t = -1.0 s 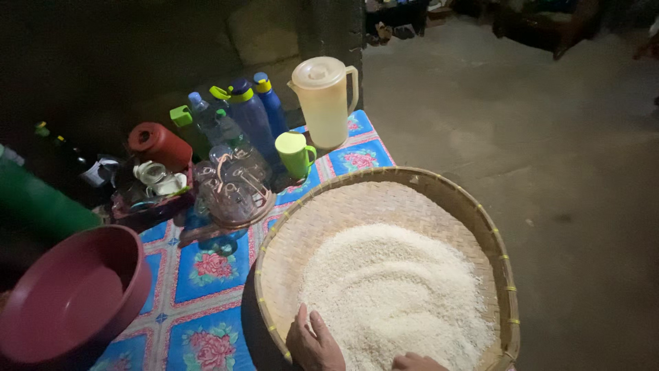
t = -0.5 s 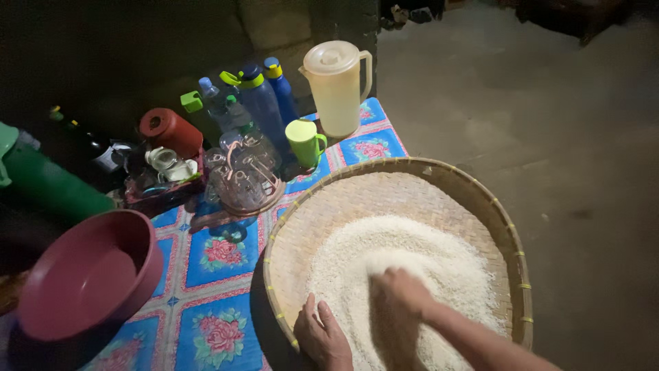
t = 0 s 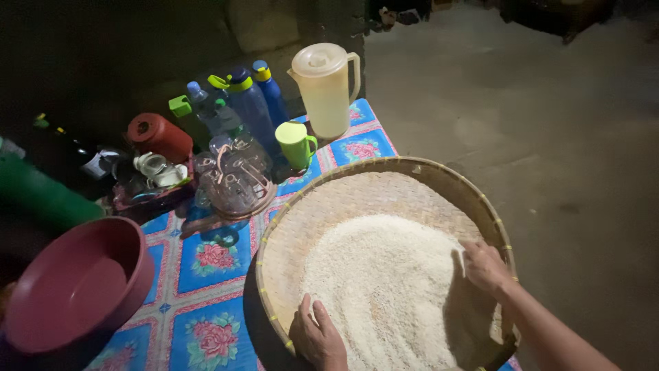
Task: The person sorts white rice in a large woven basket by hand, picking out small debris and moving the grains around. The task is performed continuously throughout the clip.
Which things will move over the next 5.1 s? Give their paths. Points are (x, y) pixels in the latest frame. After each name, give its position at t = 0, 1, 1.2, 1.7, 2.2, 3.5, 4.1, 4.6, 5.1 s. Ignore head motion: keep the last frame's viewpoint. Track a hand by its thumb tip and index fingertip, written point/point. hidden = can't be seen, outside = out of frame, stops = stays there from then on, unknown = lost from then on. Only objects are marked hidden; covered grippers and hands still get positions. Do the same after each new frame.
pile of white rice: (389, 291) (388, 286) (385, 282) (388, 284) (387, 286) (387, 272) (381, 269) (385, 275) (390, 287)
left hand: (316, 300)/(306, 298) (318, 301)/(307, 298) (315, 302)/(306, 299) (317, 305)/(306, 300) (314, 302)/(305, 300) (324, 248)/(307, 245) (366, 239)/(356, 227) (384, 283)/(377, 262) (366, 299)/(368, 310)
right hand: (467, 254)/(457, 241) (403, 293)/(402, 272) (451, 263)/(444, 248) (450, 249)/(444, 238) (407, 302)/(392, 294) (436, 231)/(433, 222) (404, 244)/(400, 229) (393, 284)/(392, 274) (416, 324)/(403, 314)

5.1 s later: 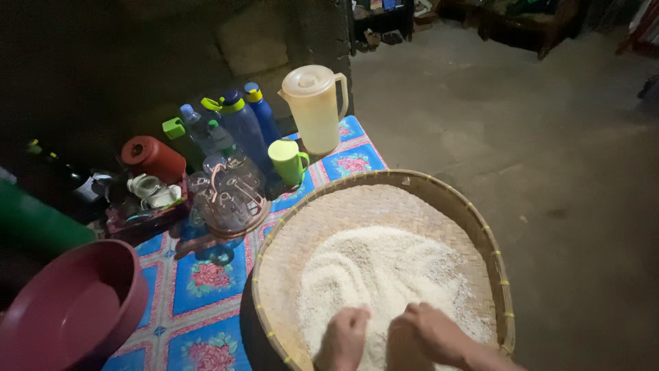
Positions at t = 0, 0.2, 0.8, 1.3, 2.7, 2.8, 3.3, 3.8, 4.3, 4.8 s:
left hand: (362, 309)/(365, 321) (328, 306)/(339, 308) (323, 307)/(331, 309) (313, 309)/(316, 307) (317, 307)/(320, 310) stops
right hand: (413, 333)/(400, 324) (393, 361)/(373, 345) (415, 302)/(408, 285) outside/(341, 368) (437, 307)/(441, 307) (426, 313)/(433, 314) (439, 307)/(440, 305) (442, 325)/(447, 333) (433, 342)/(429, 340) (397, 347)/(395, 342)

